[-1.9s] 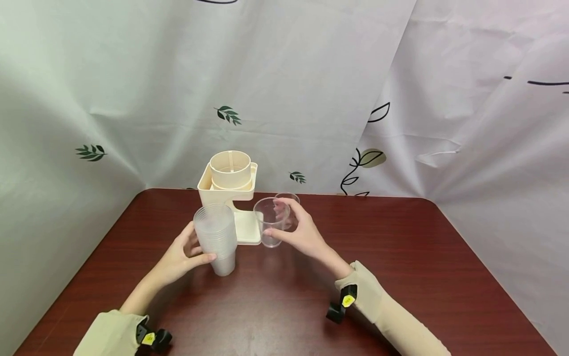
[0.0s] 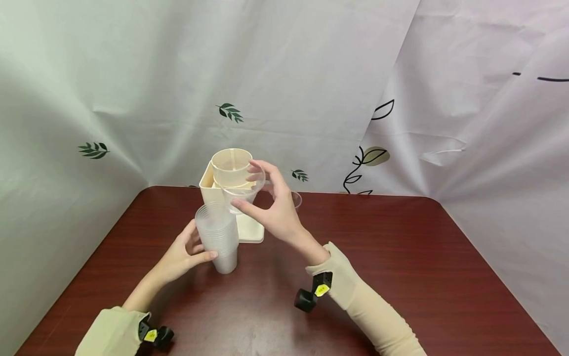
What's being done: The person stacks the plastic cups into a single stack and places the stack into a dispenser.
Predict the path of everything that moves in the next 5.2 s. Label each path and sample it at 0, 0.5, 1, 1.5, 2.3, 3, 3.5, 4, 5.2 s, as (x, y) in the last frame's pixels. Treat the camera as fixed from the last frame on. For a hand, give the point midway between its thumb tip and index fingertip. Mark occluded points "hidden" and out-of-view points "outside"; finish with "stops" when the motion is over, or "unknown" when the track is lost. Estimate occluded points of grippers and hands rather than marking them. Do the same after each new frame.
clear plastic cup: (242, 192) (230, 192) (221, 198) (218, 208) (216, 220) (216, 222) (217, 223) hidden hidden
right hand: (237, 183) (228, 187) (222, 190) (216, 198) (216, 212) (217, 214) (219, 215) (237, 220) (293, 209)

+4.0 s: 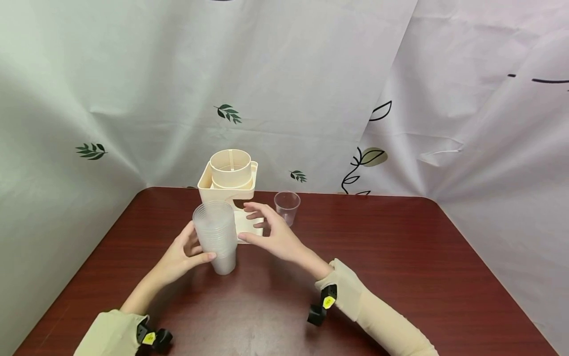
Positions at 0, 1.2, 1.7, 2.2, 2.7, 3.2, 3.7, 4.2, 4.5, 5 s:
clear plastic cup: (286, 209) (286, 209) (286, 209) (286, 210) (286, 209) (286, 209) (288, 208) (293, 197) (290, 191) (276, 186)
right hand: (236, 221) (291, 209) (297, 205) (290, 207) (283, 205) (281, 205) (283, 200) (288, 187) (285, 182) (271, 178)

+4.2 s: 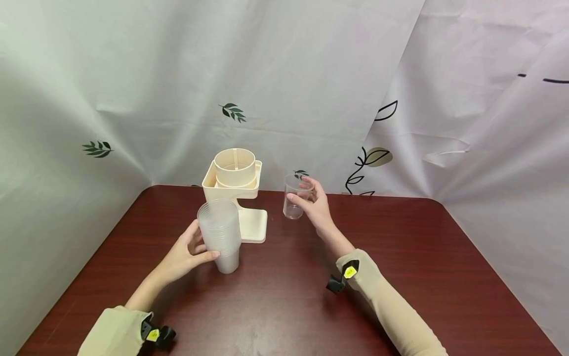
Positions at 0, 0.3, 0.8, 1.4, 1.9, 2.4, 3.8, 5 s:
clear plastic cup: (297, 197) (294, 191) (281, 186) (260, 182) (237, 185) (226, 195) (219, 217) hidden
right hand: (293, 186) (289, 181) (276, 178) (255, 172) (236, 172) (224, 185) (215, 209) (223, 233)

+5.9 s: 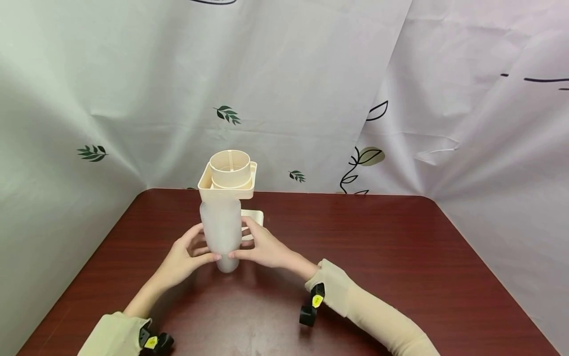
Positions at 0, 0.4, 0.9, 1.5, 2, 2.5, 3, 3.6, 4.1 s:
stack of translucent plastic cups: (222, 231) (222, 218) (228, 190) (230, 145) (226, 121) (228, 114) (231, 129) (230, 145) hidden
left hand: (210, 242) (205, 230) (210, 202) (210, 158) (208, 135) (207, 128) (211, 137) (211, 154) unknown
right hand: (224, 238) (226, 226) (232, 199) (235, 152) (233, 127) (233, 121) (234, 130) (232, 147) unknown

